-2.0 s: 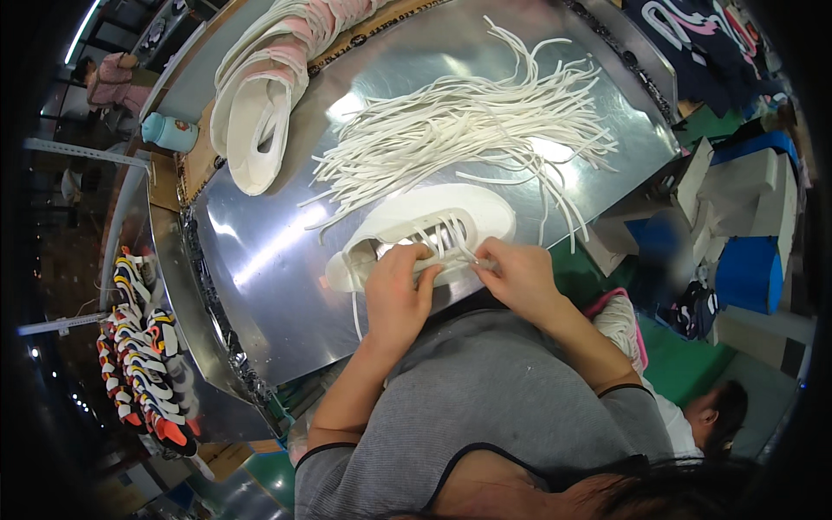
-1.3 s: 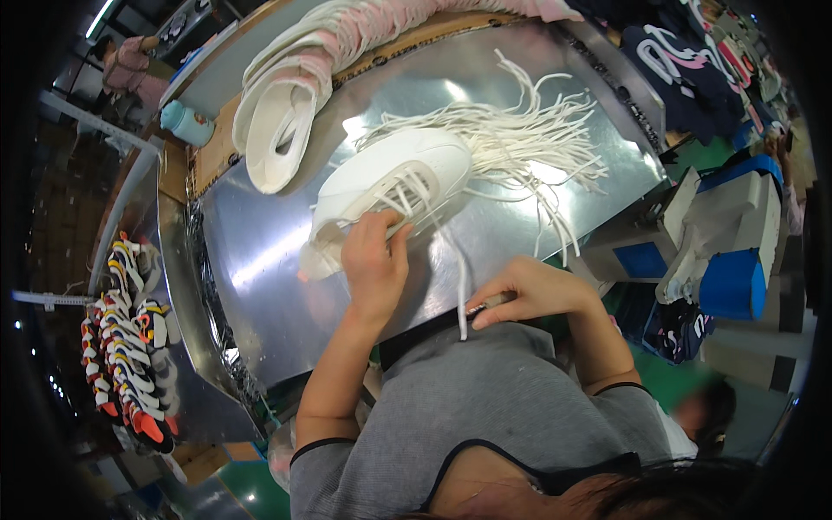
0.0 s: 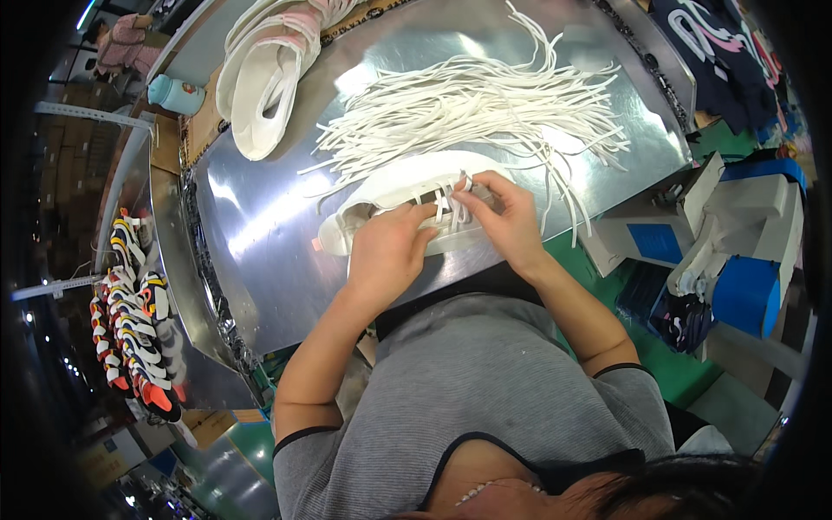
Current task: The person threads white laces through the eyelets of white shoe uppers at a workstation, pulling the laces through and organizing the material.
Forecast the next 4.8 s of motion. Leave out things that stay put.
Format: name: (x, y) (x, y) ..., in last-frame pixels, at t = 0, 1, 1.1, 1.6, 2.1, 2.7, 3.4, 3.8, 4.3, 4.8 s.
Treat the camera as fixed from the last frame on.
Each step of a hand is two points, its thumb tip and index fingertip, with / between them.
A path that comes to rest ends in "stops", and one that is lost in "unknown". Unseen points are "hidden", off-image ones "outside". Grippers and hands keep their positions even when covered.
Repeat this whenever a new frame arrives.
white shoe upper: (413, 201) (422, 199) (426, 204) (414, 209) (402, 218) (419, 224) (403, 230) stops
white shoelace: (452, 201) (463, 206) (461, 211) (460, 252) (446, 258) (445, 236) (442, 246) (433, 248) (435, 247) (430, 239)
lacing awl: (478, 192) (492, 238) (484, 235) (455, 229) (449, 214) (534, 163) (470, 200) (444, 207) (447, 228) (457, 214)
left hand: (433, 236)/(430, 211) (448, 229)/(434, 224) (453, 234)/(442, 228) (439, 251)/(435, 245) (429, 258)/(429, 253) (439, 259)/(435, 248) (415, 244)/(398, 210) (425, 229)/(402, 204) (420, 234)/(405, 207) (409, 235)/(388, 205)
right hand: (458, 199)/(456, 191) (477, 237)/(485, 232) (470, 232)/(479, 229) (469, 234)/(446, 219) (437, 231)/(433, 211) (496, 183)/(496, 157) (447, 229)/(446, 215) (423, 217)/(425, 205) (447, 236)/(452, 228) (444, 221)/(443, 207)

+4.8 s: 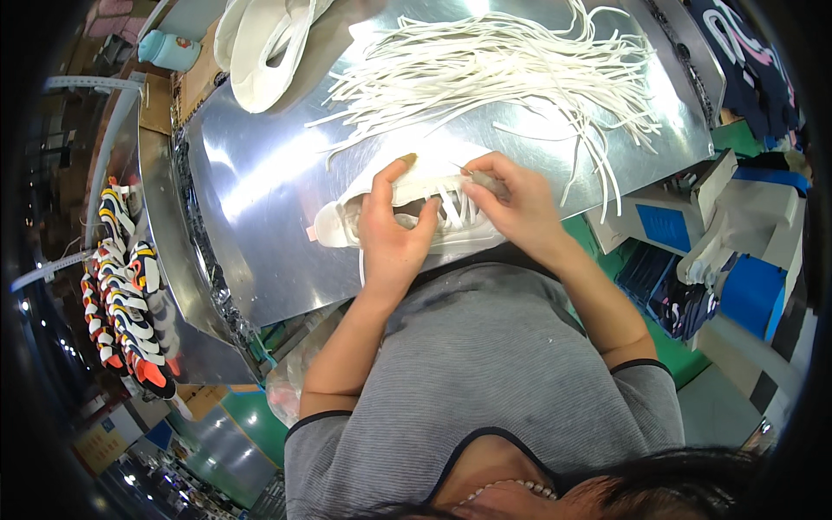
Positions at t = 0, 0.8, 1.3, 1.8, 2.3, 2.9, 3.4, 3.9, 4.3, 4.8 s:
white shoe upper: (419, 198) (422, 186) (441, 161) (426, 171) (410, 166) (417, 168) (423, 186) (421, 192) (425, 185) (432, 183)
white shoelace: (455, 207) (447, 205) (446, 189) (449, 181) (433, 168) (444, 166) (458, 191) (448, 195) (454, 188) (451, 173)
lacing awl: (486, 181) (467, 205) (453, 221) (482, 213) (461, 179) (473, 160) (483, 145) (477, 204) (489, 159) (487, 155)
left hand: (429, 201)/(407, 166) (438, 198)/(419, 163) (431, 152)/(422, 129) (427, 221)/(418, 192) (433, 206)/(416, 190) (445, 220)/(437, 199) (429, 248)/(426, 234) (429, 241)/(416, 208) (412, 192)/(393, 155) (410, 163)/(401, 135)
right hand: (472, 188)/(470, 172) (460, 204)/(444, 194) (448, 262)/(439, 255) (455, 214)/(458, 205) (434, 180)/(434, 175) (446, 203)/(458, 204) (461, 150)/(465, 134) (481, 208)/(474, 198) (462, 169)/(461, 156) (465, 168)/(461, 161)

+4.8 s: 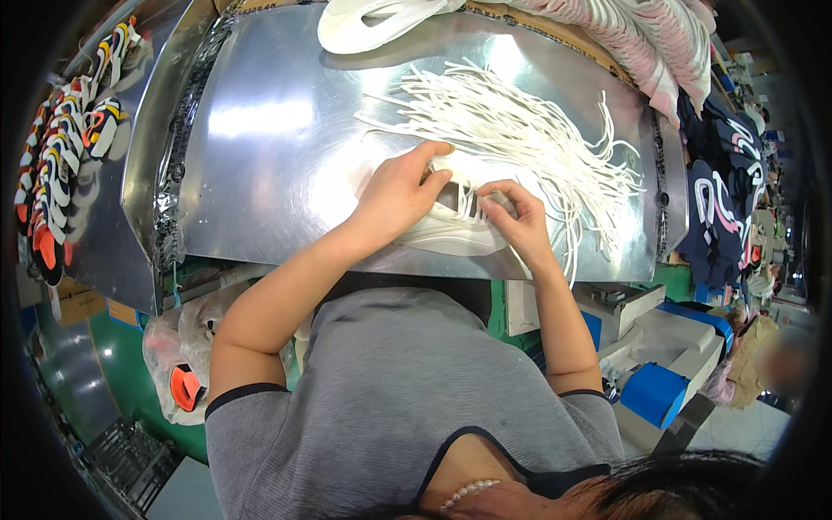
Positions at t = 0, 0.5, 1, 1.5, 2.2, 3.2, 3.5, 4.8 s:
white shoe upper: (449, 201) (455, 201) (456, 200) (460, 202) (461, 206) (564, 236) (544, 238) (221, 41)
white shoelace: (465, 201) (474, 208) (474, 207) (475, 210) (477, 215) (544, 285) (532, 278) (230, 46)
lacing awl: (502, 203) (525, 217) (474, 233) (517, 217) (519, 229) hidden hidden (649, 260)
left hand: (446, 176)/(446, 150) (449, 180)/(451, 162) (450, 185)/(449, 167) (458, 191)/(456, 169) (461, 193)/(466, 175) (491, 214)/(492, 144) (500, 262)/(506, 227) (354, 32)/(361, 17)
right hand: (480, 204)/(478, 197) (496, 211)/(502, 204) (474, 240)/(475, 229) (493, 217)/(499, 202) (509, 223)/(510, 220) (483, 283)/(482, 250) (485, 284)/(488, 254) (624, 263)/(631, 240)

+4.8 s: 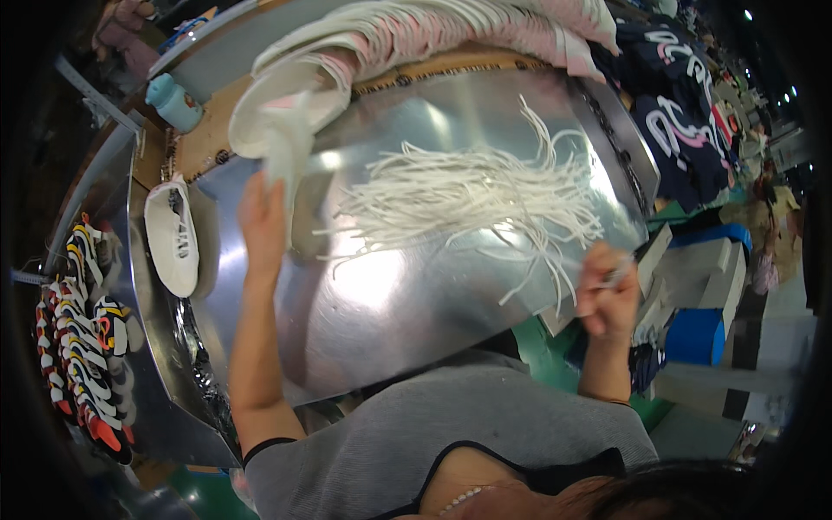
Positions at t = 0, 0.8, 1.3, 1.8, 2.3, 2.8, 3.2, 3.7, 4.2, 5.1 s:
white shoe upper: (286, 149) (351, 306) (362, 304) (366, 306) (363, 308) (353, 313) (358, 284) (355, 248) (378, 299) (391, 309)
white shoelace: (546, 260) (429, 326) (419, 319) (414, 322) (408, 332) (405, 329) (407, 308) (400, 282) (429, 326) (430, 320)
lacing awl: (615, 274) (418, 276) (426, 279) (429, 308) (420, 300) (434, 261) (444, 232) (435, 318) (460, 307) (442, 313)
left hand: (272, 189)/(270, 171) (346, 325)/(336, 305) (365, 283)/(394, 280) (383, 301)/(387, 294) (387, 307)/(387, 294) (385, 307)/(384, 289) (383, 314)/(378, 297) (371, 282)/(373, 260) (391, 322)/(388, 308) (405, 301)/(392, 308)
right hand: (592, 290)/(590, 266) (404, 286)/(400, 285) (403, 284)/(400, 285) (411, 311)/(411, 303) (417, 310)/(416, 298) (404, 289)/(402, 267) (421, 248)/(428, 220) (413, 339)/(414, 337) (435, 318)/(442, 310) (434, 316)/(436, 312)

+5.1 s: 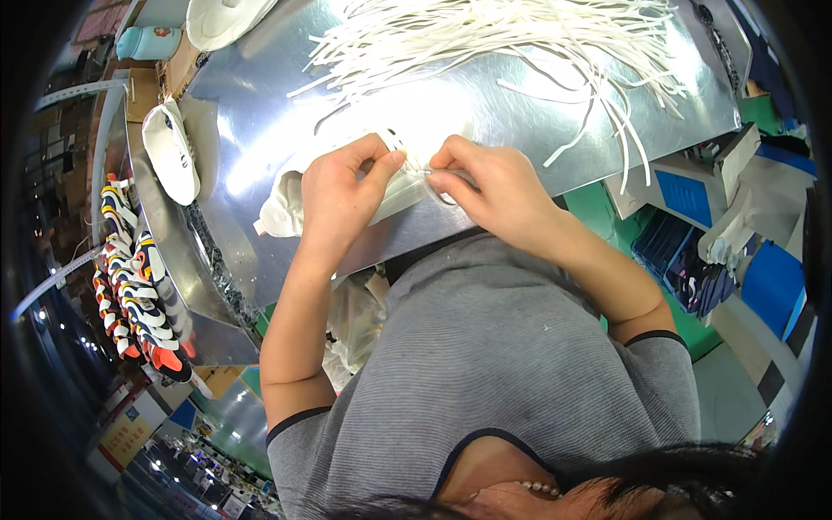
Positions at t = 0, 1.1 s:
white shoelace: (432, 182) (449, 198)
lacing awl: (449, 173) (480, 84)
left hand: (398, 157)/(385, 168) (414, 165)/(418, 170)
right hand: (435, 177)/(443, 171) (435, 110)/(457, 66)

